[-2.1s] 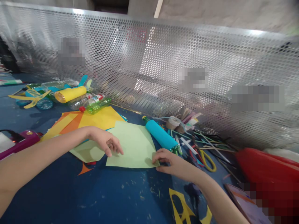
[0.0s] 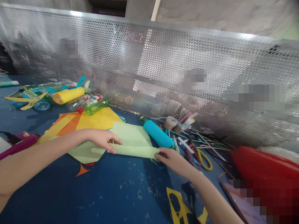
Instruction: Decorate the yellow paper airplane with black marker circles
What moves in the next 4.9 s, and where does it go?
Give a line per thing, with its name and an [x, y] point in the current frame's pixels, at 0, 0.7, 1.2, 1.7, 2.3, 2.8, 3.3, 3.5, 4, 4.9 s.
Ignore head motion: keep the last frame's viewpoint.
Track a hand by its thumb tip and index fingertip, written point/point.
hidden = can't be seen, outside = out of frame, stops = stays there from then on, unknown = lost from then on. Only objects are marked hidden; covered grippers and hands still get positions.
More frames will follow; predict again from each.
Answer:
light green paper sheet: [132, 142] [130, 145] [128, 143] [134, 148] [128, 147] [129, 146] stops
left hand: [115, 153]/[120, 146] [110, 153]/[115, 152] [110, 165]/[124, 151] [122, 152]/[125, 159] [92, 172]/[107, 156] [101, 150]/[98, 152] [102, 148]/[102, 145] [103, 145]/[101, 142] [103, 144]/[104, 144] [105, 145]/[103, 141]
right hand: [155, 153]/[158, 160] [152, 166]/[151, 166] [142, 161]/[140, 161] [142, 175]/[141, 163] [147, 174]/[142, 173] [147, 164]/[148, 170] [148, 157]/[149, 159] [148, 156]/[149, 158] [147, 156]/[150, 157] [147, 157]/[149, 159]

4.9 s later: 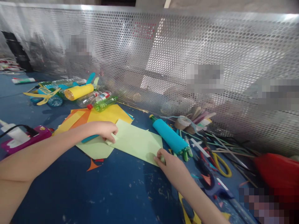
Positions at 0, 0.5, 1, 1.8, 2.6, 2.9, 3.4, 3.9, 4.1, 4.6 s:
left hand: [113, 142]/[112, 138] [123, 147]/[134, 147] [138, 185]/[143, 159] [141, 185]/[142, 159] [141, 187]/[142, 159] [141, 186]/[142, 158] stops
right hand: [157, 157]/[158, 160] [156, 157]/[157, 159] [157, 157]/[157, 159] [159, 152]/[165, 157] [152, 170]/[144, 161] [150, 171]/[143, 161] [154, 172]/[149, 169] [160, 174]/[156, 176] [163, 174]/[159, 178] [163, 169]/[158, 169]

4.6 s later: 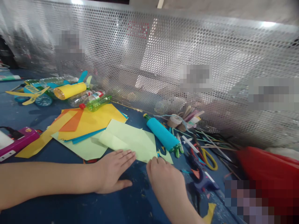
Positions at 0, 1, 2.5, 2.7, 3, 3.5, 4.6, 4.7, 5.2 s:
light green paper sheet: [130, 141] [130, 142] [130, 141] [135, 139] [148, 112] [149, 128] [145, 128] [145, 128] [151, 133]
left hand: [133, 183]/[136, 158] [124, 194]/[117, 150] unknown
right hand: [156, 167]/[152, 166] [151, 170]/[144, 159] [139, 159]/[142, 144] [144, 157]/[144, 148] [174, 141]/[170, 140] [168, 138]/[169, 134] [186, 128]/[172, 131] [184, 128]/[171, 131] [175, 133]/[177, 135]

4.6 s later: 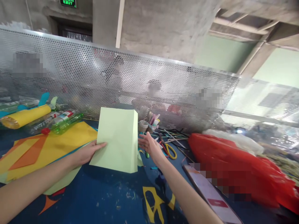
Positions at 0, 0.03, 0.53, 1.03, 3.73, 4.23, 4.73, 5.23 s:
light green paper sheet: [117, 139] [117, 140] [122, 142] [120, 142] [106, 118] stops
red and yellow scissors: [167, 149] [167, 149] [167, 149] [162, 143] [131, 149] stops
left hand: [108, 143]/[111, 143] [108, 143]/[111, 143] [109, 141]/[113, 144] [108, 140]/[111, 143] [94, 125]/[96, 125] unknown
right hand: [146, 132]/[139, 136] [145, 132]/[138, 137] [139, 138]/[142, 139] [163, 146]/[161, 146] [129, 145]/[127, 158] [129, 144]/[130, 159] [130, 144]/[133, 158] [128, 143]/[135, 155]

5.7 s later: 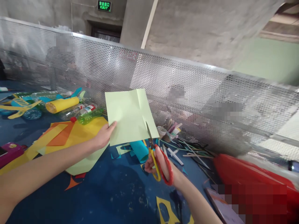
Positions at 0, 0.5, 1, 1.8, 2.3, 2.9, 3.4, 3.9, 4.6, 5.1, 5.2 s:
light green paper sheet: [130, 116] [132, 116] [134, 119] [134, 118] [134, 118] [135, 122] [137, 124] stops
red and yellow scissors: [154, 150] [155, 150] [155, 148] [154, 148] [155, 149] [155, 151] [158, 152] [159, 150] stops
left hand: [117, 121]/[120, 124] [120, 121]/[122, 124] [121, 124]/[124, 127] [121, 123]/[125, 126] [120, 124]/[125, 126] [125, 128]/[127, 129] [126, 130]/[126, 135] [127, 131]/[127, 137] [128, 130]/[124, 138] [127, 130]/[128, 135] [127, 130]/[128, 136]
right hand: [153, 144]/[151, 161] [157, 145]/[149, 160] [156, 144]/[150, 159] [154, 143]/[151, 160] [153, 144]/[153, 160] [154, 143]/[150, 160] [159, 142]/[147, 161] [158, 141]/[152, 160] [157, 144]/[157, 162] [155, 144]/[157, 160] [155, 143]/[157, 159]

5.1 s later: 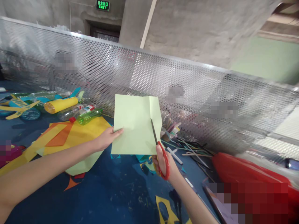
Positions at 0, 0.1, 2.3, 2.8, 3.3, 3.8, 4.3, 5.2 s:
light green paper sheet: [137, 124] [137, 125] [139, 133] [138, 134] [138, 134] [135, 134] [142, 136] [135, 149]
red and yellow scissors: [158, 147] [158, 147] [161, 147] [161, 147] [160, 147] [158, 145] [154, 151] [164, 160]
left hand: [127, 130]/[127, 135] [126, 130]/[127, 136] [126, 130]/[130, 129] [127, 130]/[130, 130] [127, 131]/[130, 130] [125, 129]/[124, 124] [137, 110]/[141, 96] [132, 127]/[145, 113]
right hand: [154, 143]/[156, 159] [154, 143]/[156, 159] [158, 143]/[151, 153] [159, 143]/[155, 158] [157, 142]/[157, 157] [156, 143]/[157, 158] [147, 154]/[155, 162] [164, 173]/[147, 156]

